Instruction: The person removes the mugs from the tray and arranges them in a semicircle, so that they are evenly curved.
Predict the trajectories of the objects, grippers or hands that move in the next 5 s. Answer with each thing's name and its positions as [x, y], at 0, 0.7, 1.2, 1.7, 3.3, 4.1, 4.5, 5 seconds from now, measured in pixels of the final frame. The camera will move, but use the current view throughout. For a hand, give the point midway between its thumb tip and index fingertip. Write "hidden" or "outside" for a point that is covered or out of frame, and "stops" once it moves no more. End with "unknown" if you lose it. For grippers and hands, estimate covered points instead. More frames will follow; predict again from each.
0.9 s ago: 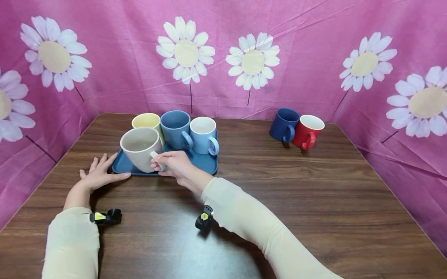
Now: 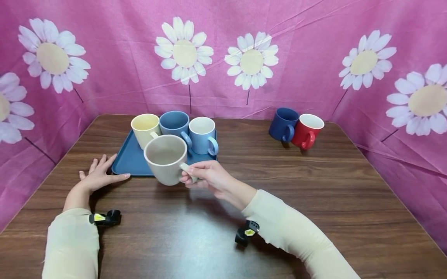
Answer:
beige mug: [166, 159] [212, 161] [239, 154] [255, 142] [264, 125] stops
right hand: [187, 173] [235, 177] [260, 170] [271, 154] [274, 133] stops

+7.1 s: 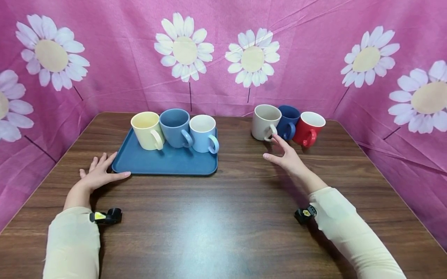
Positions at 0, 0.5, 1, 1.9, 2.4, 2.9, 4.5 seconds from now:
right hand: [273, 144] [258, 143] [238, 140] [216, 140] [215, 140] [212, 139] [217, 141]

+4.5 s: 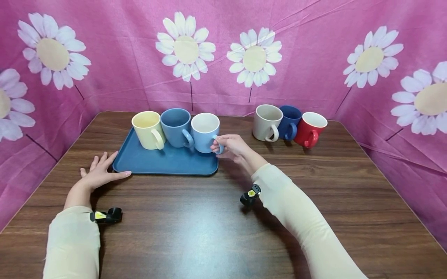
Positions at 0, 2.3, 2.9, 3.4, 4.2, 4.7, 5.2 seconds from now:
light blue mug with white interior: [205, 133] [246, 132] stops
right hand: [218, 141] [257, 139] [257, 138] [260, 141] [268, 145] [262, 142] [238, 139]

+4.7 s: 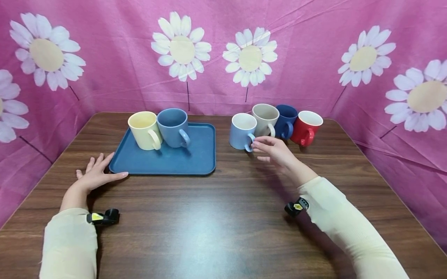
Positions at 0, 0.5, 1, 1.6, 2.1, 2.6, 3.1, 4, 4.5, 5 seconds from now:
large slate blue mug: [172, 127] [172, 127] [172, 127] [172, 127] [172, 127] [174, 128] [177, 134] [181, 144] [191, 146] [208, 147]
right hand: [259, 141] [235, 139] [209, 135] [192, 131] [184, 133] [183, 137] [186, 143] [194, 154] [207, 157] [226, 159]

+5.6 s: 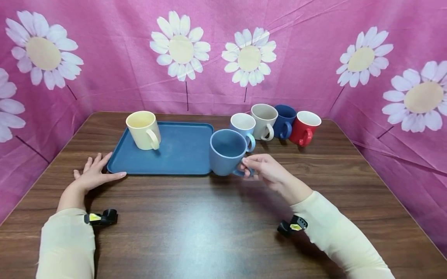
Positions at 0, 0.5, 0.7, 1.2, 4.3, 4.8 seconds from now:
large slate blue mug: [228, 152] [251, 161] [265, 163] [299, 160] [332, 137] [332, 137]
right hand: [246, 165] [272, 176] [286, 178] [322, 177] [338, 141] [337, 141]

